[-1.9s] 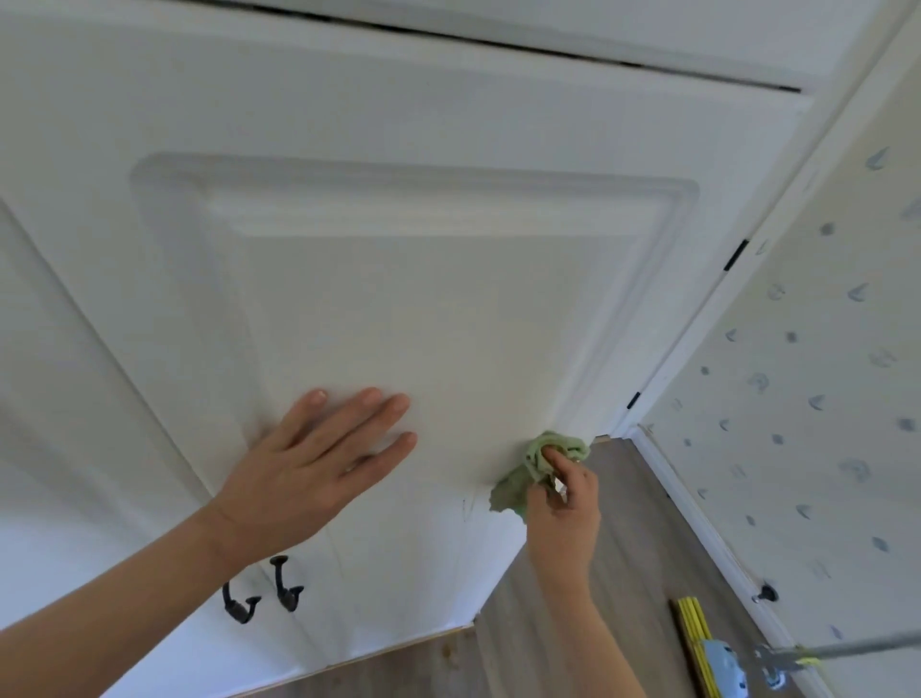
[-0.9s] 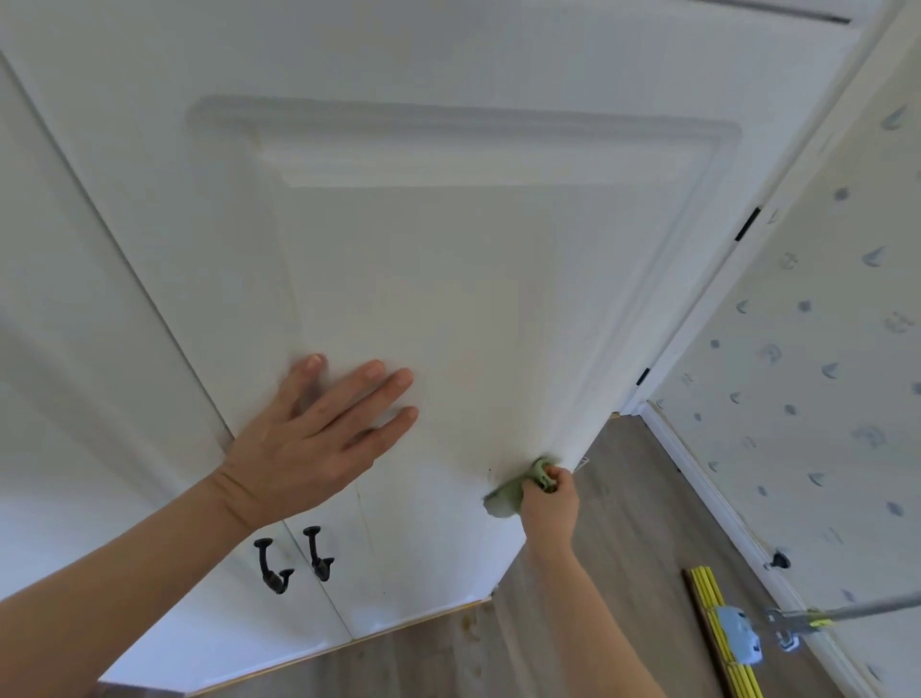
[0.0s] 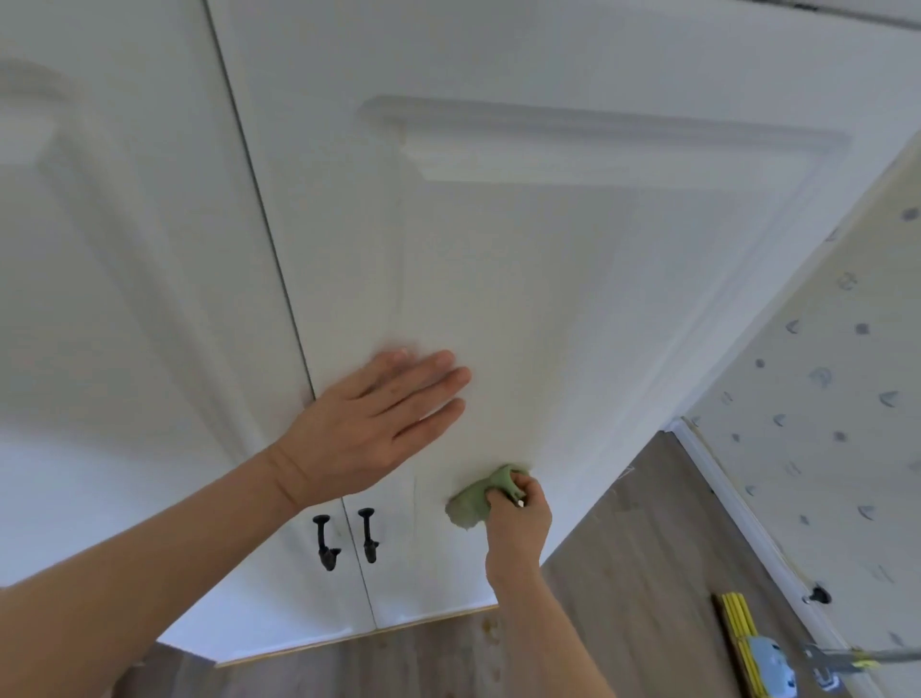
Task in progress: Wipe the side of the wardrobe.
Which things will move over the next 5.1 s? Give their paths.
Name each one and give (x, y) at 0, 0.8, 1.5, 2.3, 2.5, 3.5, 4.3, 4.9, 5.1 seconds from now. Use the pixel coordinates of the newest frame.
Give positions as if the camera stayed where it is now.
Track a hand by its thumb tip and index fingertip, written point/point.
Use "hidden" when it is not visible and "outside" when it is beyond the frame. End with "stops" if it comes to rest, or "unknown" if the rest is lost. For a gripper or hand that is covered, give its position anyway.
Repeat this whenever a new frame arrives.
green cleaning cloth: (485, 495) (430, 515) (439, 532) (561, 558) (520, 562) (635, 396) (574, 441) (585, 448) (591, 458)
left hand: (409, 397)/(447, 372) (364, 380)/(382, 332) (342, 388)/(388, 352) (556, 536)/(558, 540) (525, 546)/(531, 534) (662, 405)/(628, 396) (577, 463)/(581, 447) (601, 462)/(591, 449) (605, 472)/(598, 455)
right hand: (491, 500)/(493, 481) (435, 535)/(415, 515) (469, 532)/(460, 521) (603, 523)/(598, 512) (624, 483)/(617, 479) (677, 357)/(686, 329) (612, 397)/(613, 388) (624, 425)/(606, 421) (633, 430)/(621, 428)

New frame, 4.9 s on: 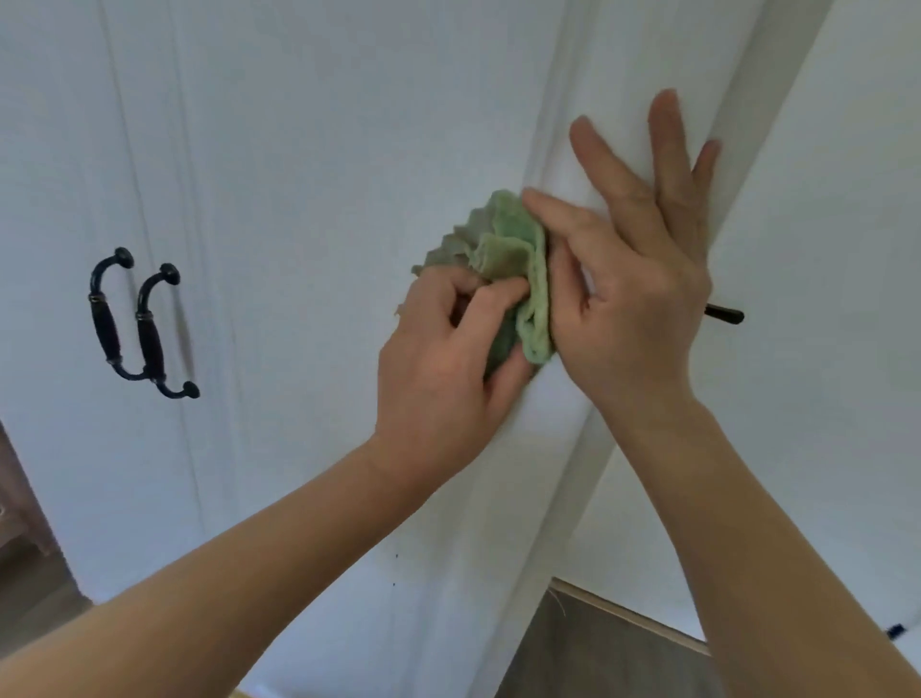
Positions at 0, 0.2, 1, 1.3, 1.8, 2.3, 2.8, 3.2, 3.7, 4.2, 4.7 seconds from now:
green cleaning cloth: (499, 269) (507, 302) (549, 465) (555, 389) (384, 345) (399, 389) (410, 493) (414, 448) (305, 406) (227, 439) (213, 385)
left hand: (531, 330)/(516, 288) (540, 369)/(531, 318) (561, 519)/(547, 501) (581, 444)/(565, 427) (397, 397)/(406, 370) (406, 434)/(406, 418) (404, 518)/(410, 498) (404, 474)/(417, 457) (300, 457)/(326, 436) (245, 473)/(253, 468) (224, 435)/(236, 428)
right hand: (570, 197)/(539, 189) (594, 224)/(557, 189) (637, 334)/(645, 245) (631, 363)/(632, 287) (499, 363)/(522, 296) (486, 371)/(516, 311) (446, 405)/(484, 332) (455, 410)/(468, 364) stops

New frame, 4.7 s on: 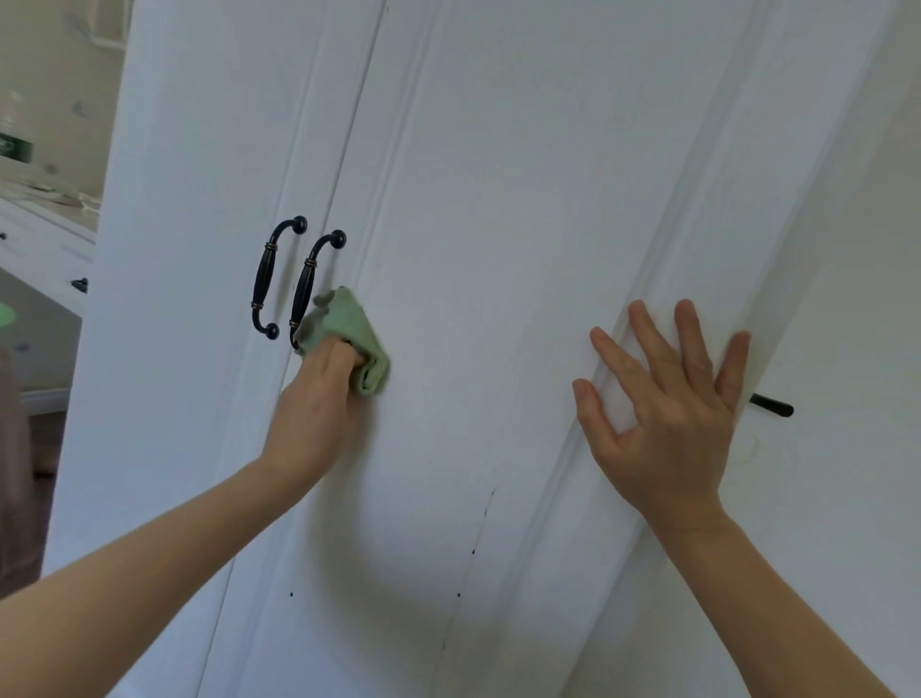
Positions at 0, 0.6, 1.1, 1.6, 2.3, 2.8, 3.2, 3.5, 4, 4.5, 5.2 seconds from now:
green cleaning cloth: (344, 337) (350, 321) (316, 399) (336, 394) (458, 462) (470, 520) (499, 522) (566, 458) (604, 511) (528, 536) (435, 625)
left hand: (334, 389)/(352, 381) (339, 366)/(351, 310) (309, 437)/(323, 405) (331, 426)/(335, 409) (456, 494)/(457, 475) (461, 542)/(478, 523) (515, 551)/(504, 540) (586, 487)/(572, 479) (623, 561)/(608, 548) (531, 574)/(520, 567) (448, 657)/(435, 645)
right hand: (589, 369)/(608, 329) (589, 370)/(608, 331) (628, 371)/(617, 349) (621, 373)/(611, 358) (623, 380)/(609, 360) (652, 409)/(641, 362) (651, 436)/(648, 385) (674, 458)/(675, 412) (692, 468)/(684, 420) (593, 544)/(606, 489) (534, 555)/(549, 511)

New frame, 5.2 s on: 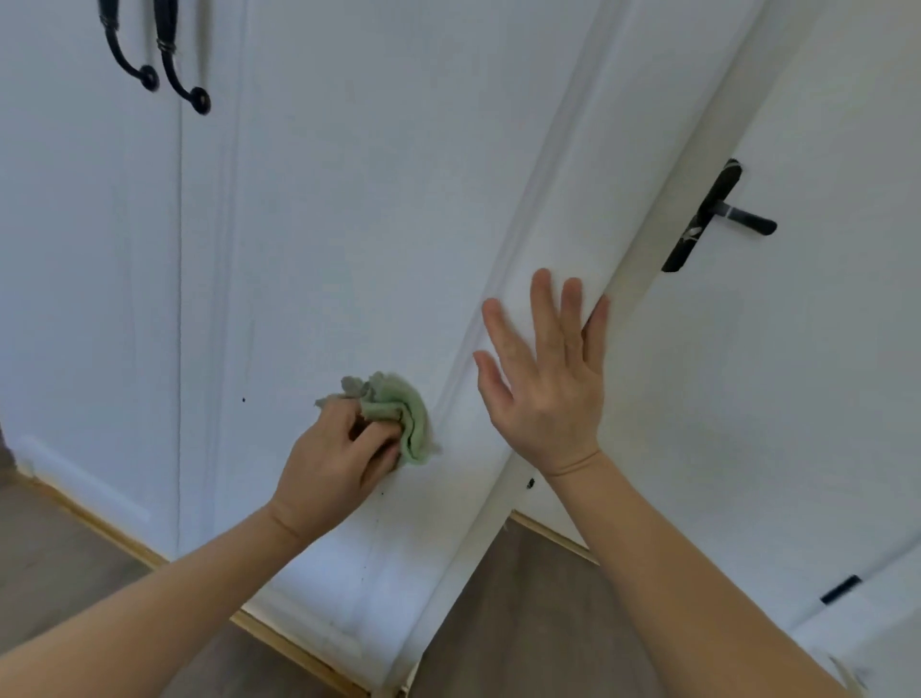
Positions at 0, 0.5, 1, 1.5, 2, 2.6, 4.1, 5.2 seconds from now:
green cleaning cloth: (389, 410) (348, 416) (304, 358) (253, 275) (209, 221) (232, 331) (327, 452) (421, 462)
left hand: (401, 434)/(389, 428) (360, 447)/(355, 433) (300, 394)/(308, 371) (252, 322)/(264, 294) (217, 279)/(226, 251) (226, 371)/(231, 356) (331, 477)/(336, 466) (422, 488)/(422, 479)
right hand: (487, 336)/(505, 287) (500, 341)/(485, 304) (482, 345)/(481, 306) (481, 347)/(481, 308) (484, 347)/(484, 306) (483, 347)/(487, 308) (461, 425)/(454, 386) (493, 441)/(505, 395)

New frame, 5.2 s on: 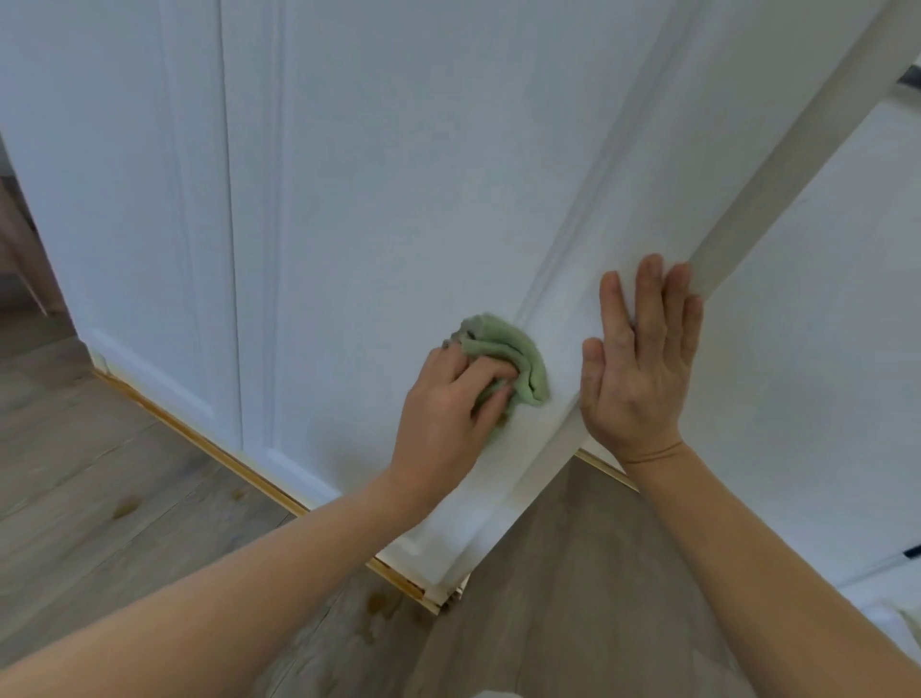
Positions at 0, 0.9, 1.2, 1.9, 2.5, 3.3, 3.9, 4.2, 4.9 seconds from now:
green cleaning cloth: (501, 357) (522, 406) (488, 434) (383, 431) (303, 388) (258, 410) (280, 412) (339, 445) (430, 486)
left hand: (501, 385)/(502, 376) (519, 430)/(509, 430) (477, 449)/(471, 452) (380, 451)/(381, 439) (310, 404)/(310, 392) (258, 436)/(260, 416) (289, 436)/(281, 421) (340, 470)/(335, 455) (417, 501)/(421, 496)
right hand: (599, 329)/(624, 267) (593, 374)/(592, 321) (536, 379)/(527, 334) (519, 368)/(522, 328) (514, 388)/(513, 344) (515, 389)/(512, 344) (512, 391)/(512, 344) (512, 387)/(511, 343) (503, 450)/(531, 415)

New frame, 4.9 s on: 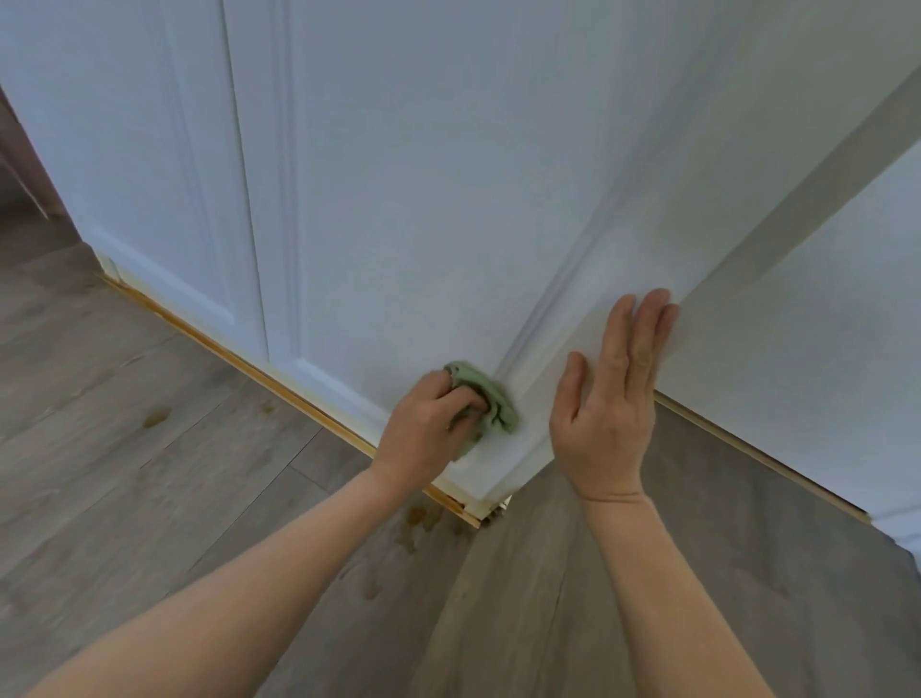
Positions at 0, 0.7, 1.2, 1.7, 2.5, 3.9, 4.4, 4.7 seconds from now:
green cleaning cloth: (482, 397) (562, 420) (514, 457) (468, 481) (444, 447) (459, 502) (451, 470) (396, 433)
left hand: (467, 413)/(472, 408) (553, 438)/(546, 431) (502, 467)/(504, 463) (455, 472)/(459, 459) (435, 433)/(432, 427) (445, 494)/(449, 476) (440, 461)/(431, 449) (388, 435)/(376, 424)
right hand: (583, 350)/(631, 301) (659, 389)/(679, 326) (604, 426)/(580, 416) (574, 385)/(572, 410) (548, 391)/(563, 421) stops

